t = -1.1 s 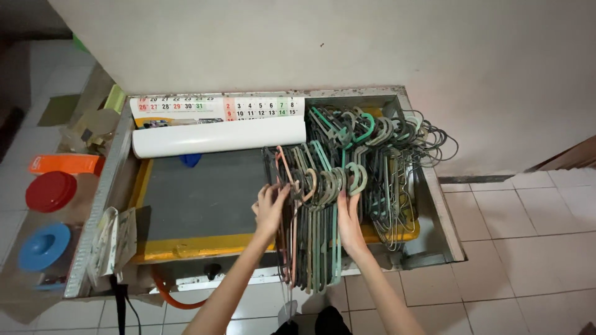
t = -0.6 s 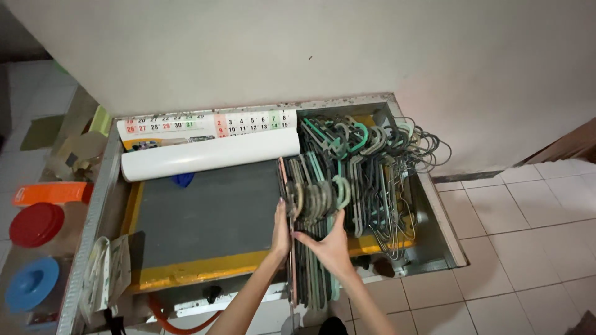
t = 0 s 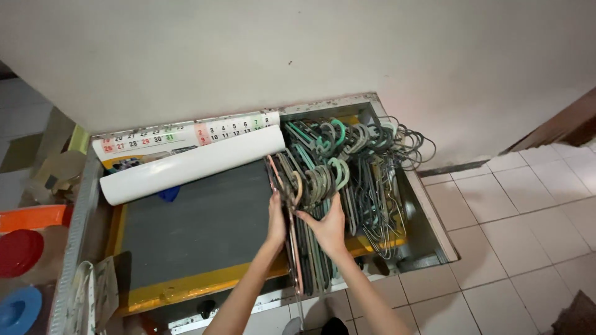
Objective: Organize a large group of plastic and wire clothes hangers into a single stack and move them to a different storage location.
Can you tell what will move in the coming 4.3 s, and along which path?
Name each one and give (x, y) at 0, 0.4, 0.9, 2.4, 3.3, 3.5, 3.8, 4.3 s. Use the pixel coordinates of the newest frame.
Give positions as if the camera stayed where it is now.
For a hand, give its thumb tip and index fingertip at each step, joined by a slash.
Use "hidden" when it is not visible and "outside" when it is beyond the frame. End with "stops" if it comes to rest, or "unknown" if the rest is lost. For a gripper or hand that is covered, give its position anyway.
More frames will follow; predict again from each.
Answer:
bundle of plastic clothes hangers: (305, 214) (311, 219) (312, 220) (236, 225) (215, 172) (214, 174) (215, 181) (215, 185)
left hand: (275, 192)/(284, 190) (293, 208)/(287, 188) (276, 204)/(275, 194) (246, 248)/(246, 228) (228, 168)/(232, 162) (229, 169)/(234, 164) (227, 175)/(231, 169) (234, 206)/(229, 196)
right hand: (298, 212)/(326, 186) (307, 235)/(342, 210) (313, 231)/(343, 207) (250, 227)/(251, 199) (237, 160)/(229, 135) (239, 162)/(231, 137) (244, 170)/(238, 149) (261, 221)/(257, 198)

